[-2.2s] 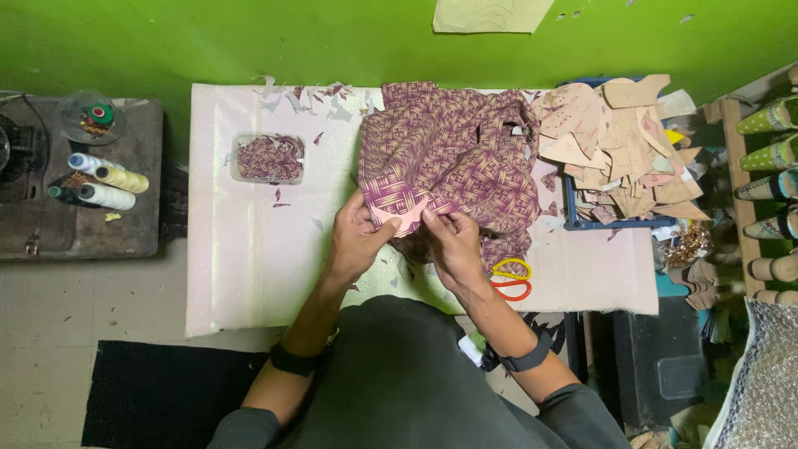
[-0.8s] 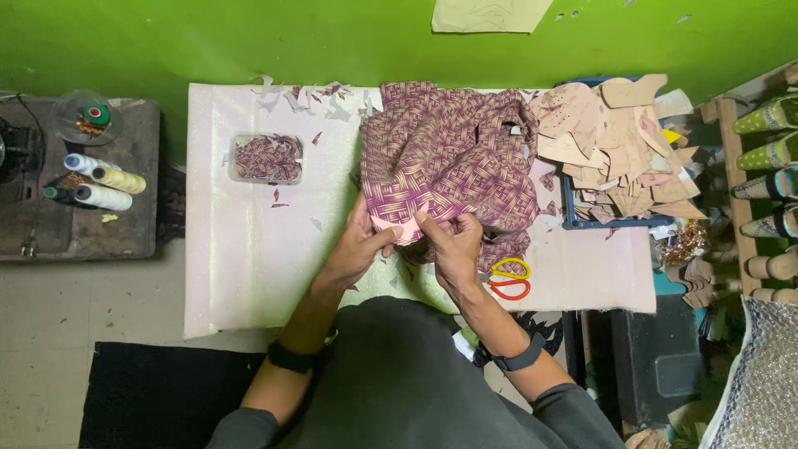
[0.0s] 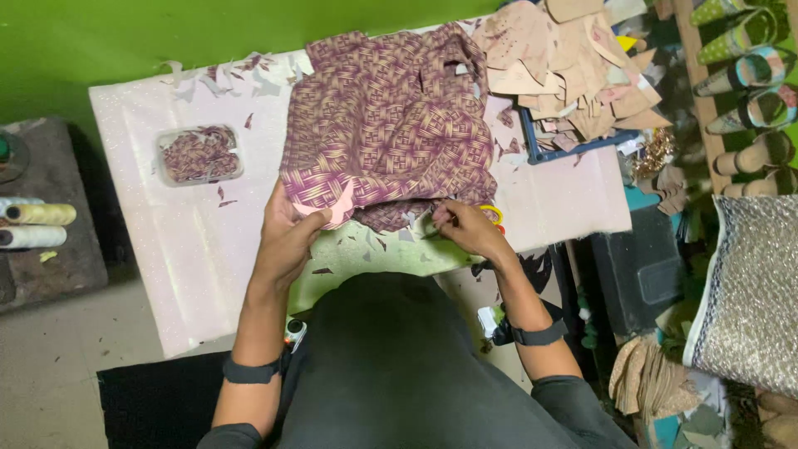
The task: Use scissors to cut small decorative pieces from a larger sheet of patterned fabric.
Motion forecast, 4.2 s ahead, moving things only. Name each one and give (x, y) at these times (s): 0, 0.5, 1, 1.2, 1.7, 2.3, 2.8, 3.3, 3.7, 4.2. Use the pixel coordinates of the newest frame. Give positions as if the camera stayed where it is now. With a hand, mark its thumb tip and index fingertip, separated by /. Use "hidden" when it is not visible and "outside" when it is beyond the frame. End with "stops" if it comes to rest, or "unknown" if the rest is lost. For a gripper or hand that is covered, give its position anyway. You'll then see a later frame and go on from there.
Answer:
purple and gold patterned fabric: (391, 127) (403, 127) (410, 119) (412, 118) (400, 139) (371, 149) (369, 148) (364, 145) stops
pink scalloped paper template: (329, 210) (343, 217) (347, 211) (345, 209) (325, 213) (291, 219) (295, 219) (298, 217) (296, 216) (289, 224)
scissors with orange and yellow handles: (491, 220) (469, 231) (477, 241) (474, 250) (407, 294) (288, 344) (285, 317) (287, 306) (295, 303) (295, 306)
left hand: (328, 213)/(314, 167) (343, 220)/(326, 172) (347, 217)/(327, 170) (345, 213)/(323, 168) (322, 214)/(304, 171) (286, 221)/(269, 173) (292, 222)/(272, 177) (295, 220)/(274, 175) (294, 219)/(271, 172) (280, 227)/(266, 167)
right hand: (438, 225)/(435, 219) (469, 235)/(473, 217) (477, 246)/(482, 227) (475, 261)/(468, 242) (435, 276)/(380, 288) (374, 289)/(316, 289) (363, 270)/(320, 284) (356, 278)/(331, 289) (345, 274)/(337, 292) (378, 269)/(349, 290)

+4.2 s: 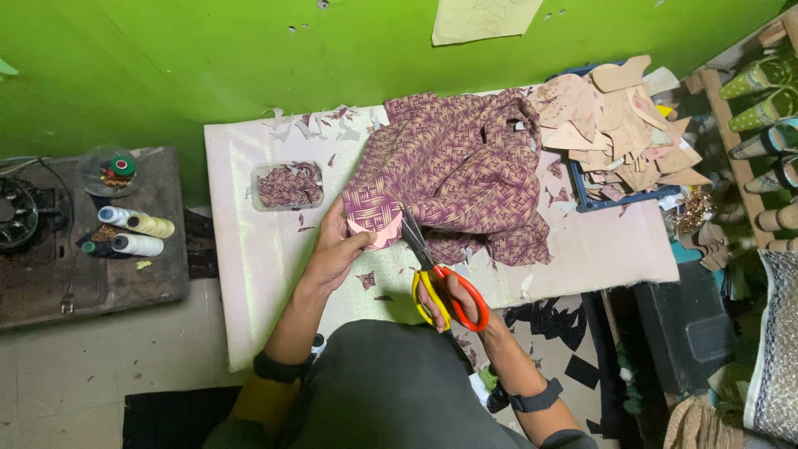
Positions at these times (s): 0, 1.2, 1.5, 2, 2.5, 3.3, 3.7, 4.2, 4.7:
pink scalloped paper template: (380, 234) (385, 255) (390, 263) (391, 265) (391, 264) (394, 265) (401, 263) (411, 264) (418, 261)
scissors with orange and yellow handles: (433, 271) (455, 265) (461, 268) (465, 265) (465, 264) (459, 266) (455, 266) (452, 269) (447, 271)
left hand: (375, 235)/(367, 187) (379, 252)/(383, 196) (380, 259)/(396, 204) (383, 262)/(407, 207) (383, 261)/(405, 210) (386, 261)/(404, 206) (393, 262)/(405, 205) (403, 264)/(411, 204) (413, 264)/(416, 201)
right hand: (458, 275)/(423, 299) (470, 285)/(465, 283) (490, 290)/(474, 282) (503, 273)/(472, 283) (497, 294)/(479, 275) (486, 297)/(470, 277) (492, 295)/(465, 279) (488, 291)/(455, 288) (479, 293)/(445, 291)

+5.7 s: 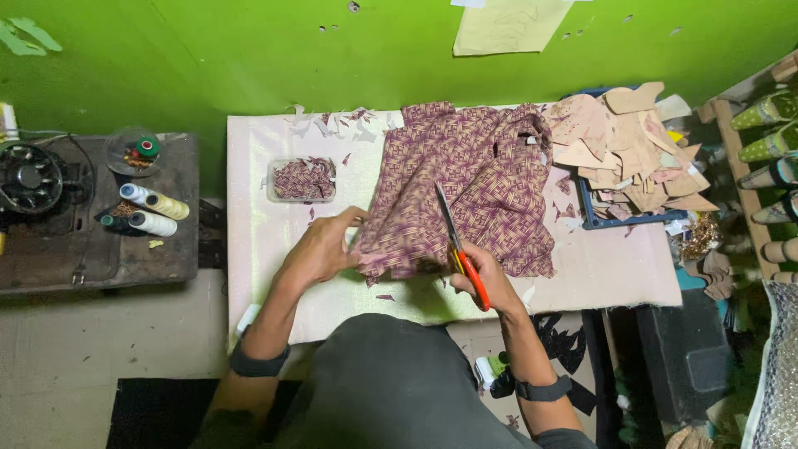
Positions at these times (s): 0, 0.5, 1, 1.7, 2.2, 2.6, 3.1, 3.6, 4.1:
pink scalloped paper template: (414, 265) (404, 242) (414, 233) (415, 220) (390, 212) (399, 219) (402, 226) stops
scissors with orange and yellow handles: (459, 251) (475, 223) (481, 227) (470, 233) (465, 266) (446, 291) stops
left hand: (364, 264)/(364, 224) (408, 243)/(399, 202) (415, 237)/(405, 209) (420, 230)/(416, 215) (392, 230)/(384, 205) (398, 236)/(394, 212) (402, 244)/(385, 207) (403, 244)/(383, 199) (404, 246)/(385, 198)
right hand: (449, 281)/(451, 268) (430, 237)/(447, 224) (441, 230)/(460, 224) (434, 236)/(455, 235) (454, 277)/(452, 275) (447, 311)/(446, 307) (444, 314)/(450, 308) (448, 316)/(454, 311) (449, 316)/(443, 304)

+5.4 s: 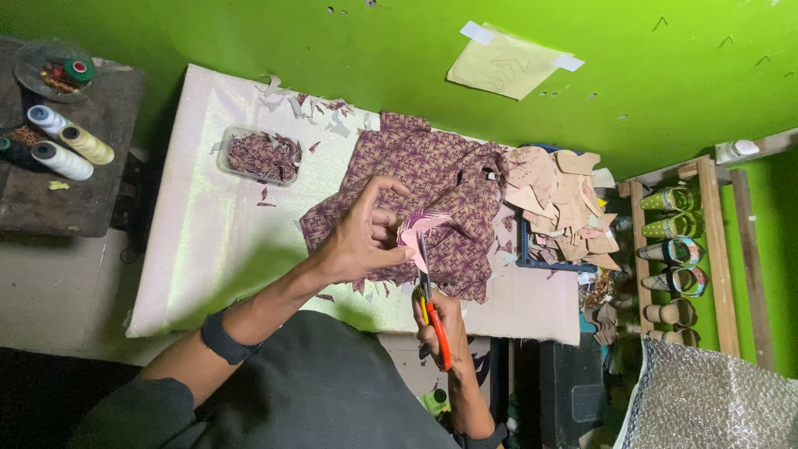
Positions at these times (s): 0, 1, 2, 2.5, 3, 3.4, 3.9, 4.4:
pink scalloped paper template: (415, 237) (413, 263) (395, 259) (380, 258) (382, 273) stops
scissors with orange and yellow handles: (429, 301) (484, 260) (463, 281) (443, 331) (442, 330) stops
left hand: (410, 254)/(404, 194) (403, 281)/(415, 238) (404, 248)/(413, 237) (391, 252)/(397, 249) (397, 274)/(399, 271) (398, 274)/(402, 272) (403, 275)/(404, 272) (404, 280)/(409, 275)
right hand: (425, 331)/(426, 321) (432, 266)/(450, 265) (443, 292)/(451, 292) (453, 356)/(443, 343) (451, 353)/(447, 341) stops

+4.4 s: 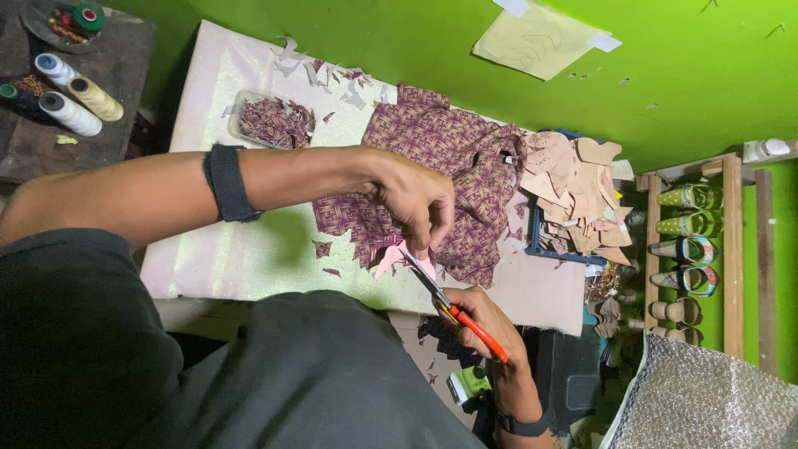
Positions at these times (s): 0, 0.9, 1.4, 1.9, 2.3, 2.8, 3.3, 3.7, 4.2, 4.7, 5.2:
pink scalloped paper template: (399, 254) (408, 259) (433, 195) (437, 211) (437, 210) (440, 216) (442, 226) (446, 236) (455, 223) (438, 202) (439, 218)
scissors with orange and yellow handles: (450, 307) (450, 303) (501, 265) (479, 229) (484, 268) (471, 284) (469, 272) (466, 270) (460, 279) (490, 241) (497, 245)
left hand: (420, 257)/(425, 253) (427, 263)/(435, 261) (434, 184)/(437, 177) (437, 215)/(443, 199) (432, 212)/(433, 189) (433, 218)/(437, 196) (434, 230)/(436, 209) (440, 233)/(437, 211) (449, 230)/(443, 208) (432, 205)/(428, 188) (425, 210)/(427, 193)
right hand: (471, 336)/(462, 323) (463, 333)/(461, 315) (475, 289)/(470, 267) (442, 224)/(462, 225) (464, 283)/(487, 273) (465, 309)/(470, 289) (451, 300)/(475, 272) (448, 300)/(468, 270) (443, 300)/(443, 253) (443, 238)/(469, 220) (456, 229)/(472, 240)

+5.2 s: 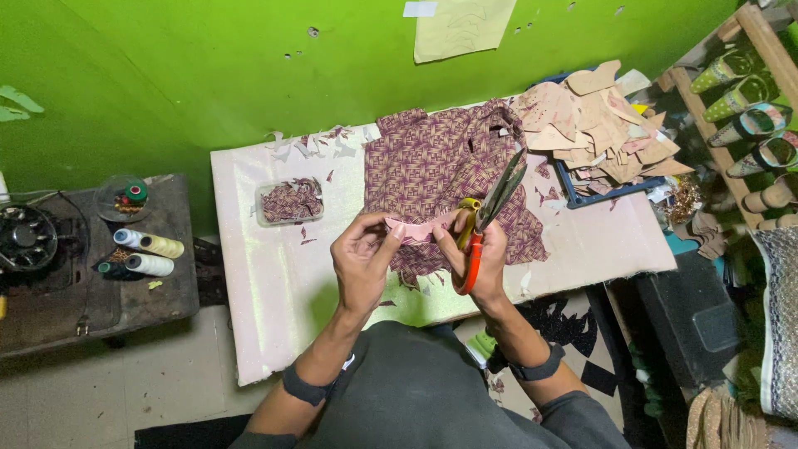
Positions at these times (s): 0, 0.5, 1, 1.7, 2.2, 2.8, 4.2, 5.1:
pink scalloped paper template: (415, 229) (435, 236) (417, 214) (383, 176) (395, 176) (391, 179) (410, 193) (419, 206)
scissors with orange and yellow handles: (479, 227) (490, 220) (474, 215) (450, 248) (444, 244) (440, 243) (463, 229) (480, 213)
left hand: (399, 230)/(395, 215) (425, 250)/(416, 227) (425, 235)/(421, 213) (396, 190)/(383, 177) (409, 190)/(396, 177) (409, 195)/(398, 184) (421, 211)/(412, 194) (426, 220)/(420, 204)
right hand: (436, 231)/(455, 233) (445, 224)/(465, 221) (437, 226)/(450, 211) (441, 256)/(443, 263) (434, 253)/(437, 257) (429, 252)/(439, 258) (443, 240)/(447, 238) (439, 224)/(458, 219)

